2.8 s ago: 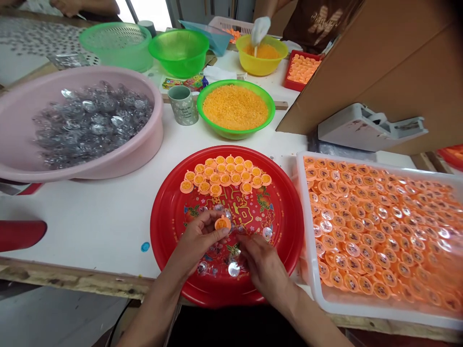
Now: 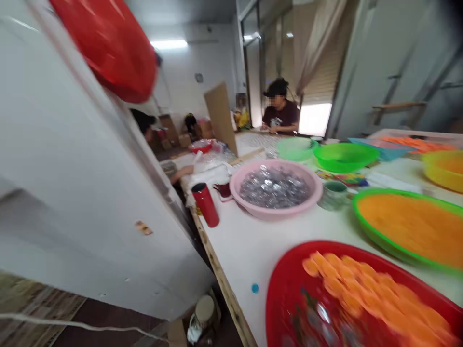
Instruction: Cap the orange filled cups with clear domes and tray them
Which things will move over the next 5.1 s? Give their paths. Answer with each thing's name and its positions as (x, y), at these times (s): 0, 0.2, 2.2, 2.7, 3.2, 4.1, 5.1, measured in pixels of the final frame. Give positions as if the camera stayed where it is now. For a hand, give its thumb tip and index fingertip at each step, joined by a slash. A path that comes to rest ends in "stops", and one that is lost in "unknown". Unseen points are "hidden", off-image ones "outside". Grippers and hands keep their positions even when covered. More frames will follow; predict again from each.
orange filled cup: (444, 341) (444, 341) (444, 341) (444, 341) (443, 340) outside outside
left hand: outside/(359, 335) outside outside unknown

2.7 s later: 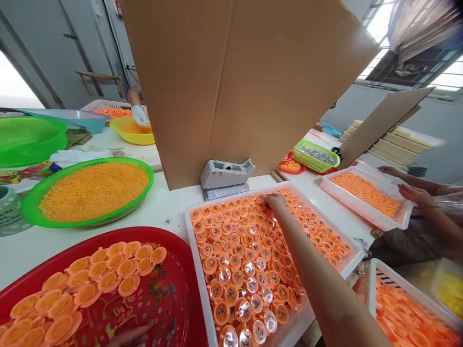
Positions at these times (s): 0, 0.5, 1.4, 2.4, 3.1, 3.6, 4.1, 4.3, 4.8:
orange filled cup: (158, 254) (158, 254) (158, 254) outside outside outside outside outside outside
orange filled cup: (145, 266) (149, 268) (153, 298) (160, 295) stops

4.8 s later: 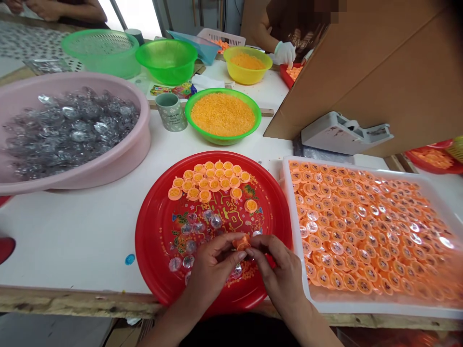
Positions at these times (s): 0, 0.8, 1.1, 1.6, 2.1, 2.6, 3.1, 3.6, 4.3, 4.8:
orange filled cup: (242, 243) (249, 248) (251, 241) (403, 190) hidden hidden hidden hidden hidden hidden
orange filled cup: (251, 205) (251, 205) (251, 205) (250, 201) (249, 211) (230, 241) (217, 240) (222, 241) (228, 238) (227, 238)
clear plastic dome: (242, 240) (248, 243) (250, 238) (408, 188) hidden hidden hidden hidden hidden hidden
left hand: (246, 253)/(247, 238) (247, 257)/(249, 239) (247, 249)/(251, 234) (241, 202)/(257, 198) (251, 212)/(256, 207) (239, 249)/(239, 240) (219, 236)/(220, 231) (220, 232)/(223, 230) (235, 243)/(231, 230) (224, 230)/(228, 226)
right hand: (254, 248)/(248, 245) (259, 258)/(254, 244) (255, 249)/(250, 245) (404, 181)/(392, 187) (403, 165)/(398, 169) (263, 256)/(245, 249) (256, 249)/(245, 248) (253, 258)/(237, 252) (250, 251)/(244, 254) (255, 256)/(244, 254)

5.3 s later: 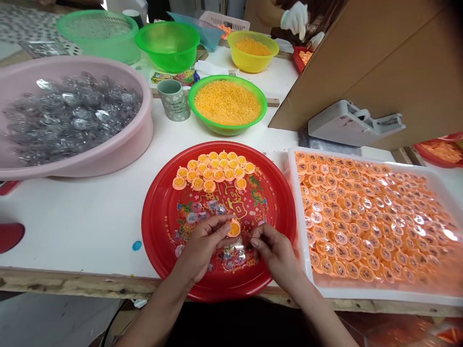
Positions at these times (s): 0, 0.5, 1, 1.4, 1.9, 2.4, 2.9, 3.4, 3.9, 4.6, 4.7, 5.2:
orange filled cup: (233, 228) (240, 230) (248, 237) (249, 233) (251, 233) (250, 234) (258, 226) hidden hidden hidden hidden hidden
orange filled cup: (240, 183) (240, 183) (240, 183) (240, 183) (240, 183) (240, 183) (240, 183) (240, 189) (240, 195) (228, 229) (225, 228) (227, 235)
clear plastic dome: (252, 237) (253, 234) (249, 235) (249, 230) (251, 229) (250, 229) (258, 223) hidden hidden hidden hidden hidden
left hand: (234, 223)/(235, 218) (241, 224)/(243, 218) (248, 232)/(253, 224) (252, 240)/(255, 220) (249, 238)/(259, 224) (248, 238)/(252, 224) (247, 227)/(247, 215) unknown
right hand: (252, 238)/(253, 243) (254, 237)/(257, 239) (254, 234)/(252, 237) (258, 238)/(258, 238) (266, 242)/(255, 241) (257, 241)/(253, 230) (275, 228)/(270, 222) unknown

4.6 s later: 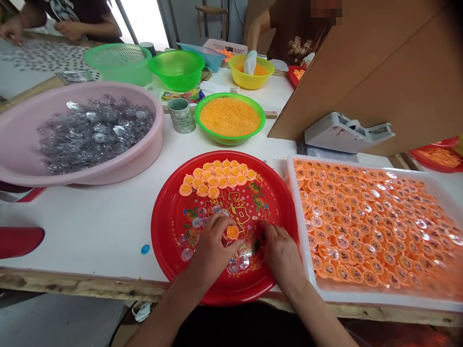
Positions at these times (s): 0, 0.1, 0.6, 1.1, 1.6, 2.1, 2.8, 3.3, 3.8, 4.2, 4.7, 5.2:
orange filled cup: (232, 232) (229, 231) (231, 238) (230, 240) (239, 248) (242, 248) (230, 237) (234, 236) (239, 239) stops
clear plastic dome: hidden hidden hidden hidden hidden hidden hidden (248, 246) (253, 244) (253, 245) (258, 239) (257, 242)
left hand: (236, 238)/(236, 228) (237, 237)/(232, 228) (233, 240)/(237, 232) (234, 243)/(233, 235) (241, 251)/(244, 247) (246, 250)/(248, 245) (236, 244)/(235, 224) (238, 238)/(238, 226) (246, 241)/(245, 230) (243, 238)/(244, 229) stops
right hand: (270, 238)/(260, 225) (269, 236)/(259, 224) (261, 254)/(245, 241) (262, 261)/(242, 242) (252, 253)/(248, 248) (255, 241)/(249, 238) (253, 250)/(240, 244) (251, 250)/(251, 244) (254, 244)/(256, 242) (254, 246)/(257, 243) (262, 240)/(261, 233) (260, 242)/(257, 235)

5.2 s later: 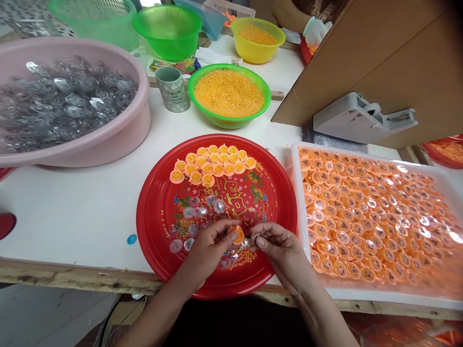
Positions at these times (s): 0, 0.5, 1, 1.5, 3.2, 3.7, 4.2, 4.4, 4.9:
orange filled cup: (236, 235) (236, 235) (241, 237) (244, 232) (445, 198) (451, 162) hidden hidden hidden
orange filled cup: (208, 180) (208, 180) (208, 180) (208, 180) (208, 180) (208, 180) (208, 180) (208, 180) (216, 204)
clear plastic dome: (253, 238) (249, 235) (246, 240) (244, 229) (447, 196) (452, 161) hidden hidden hidden
left hand: (240, 231)/(242, 224) (241, 231)/(242, 223) (240, 230)/(245, 223) (247, 241)/(252, 224) unknown
right hand: (257, 238)/(254, 230) (253, 240)/(256, 229) (248, 244)/(253, 242) (249, 237)/(254, 236) (445, 178)/(428, 188) outside unknown

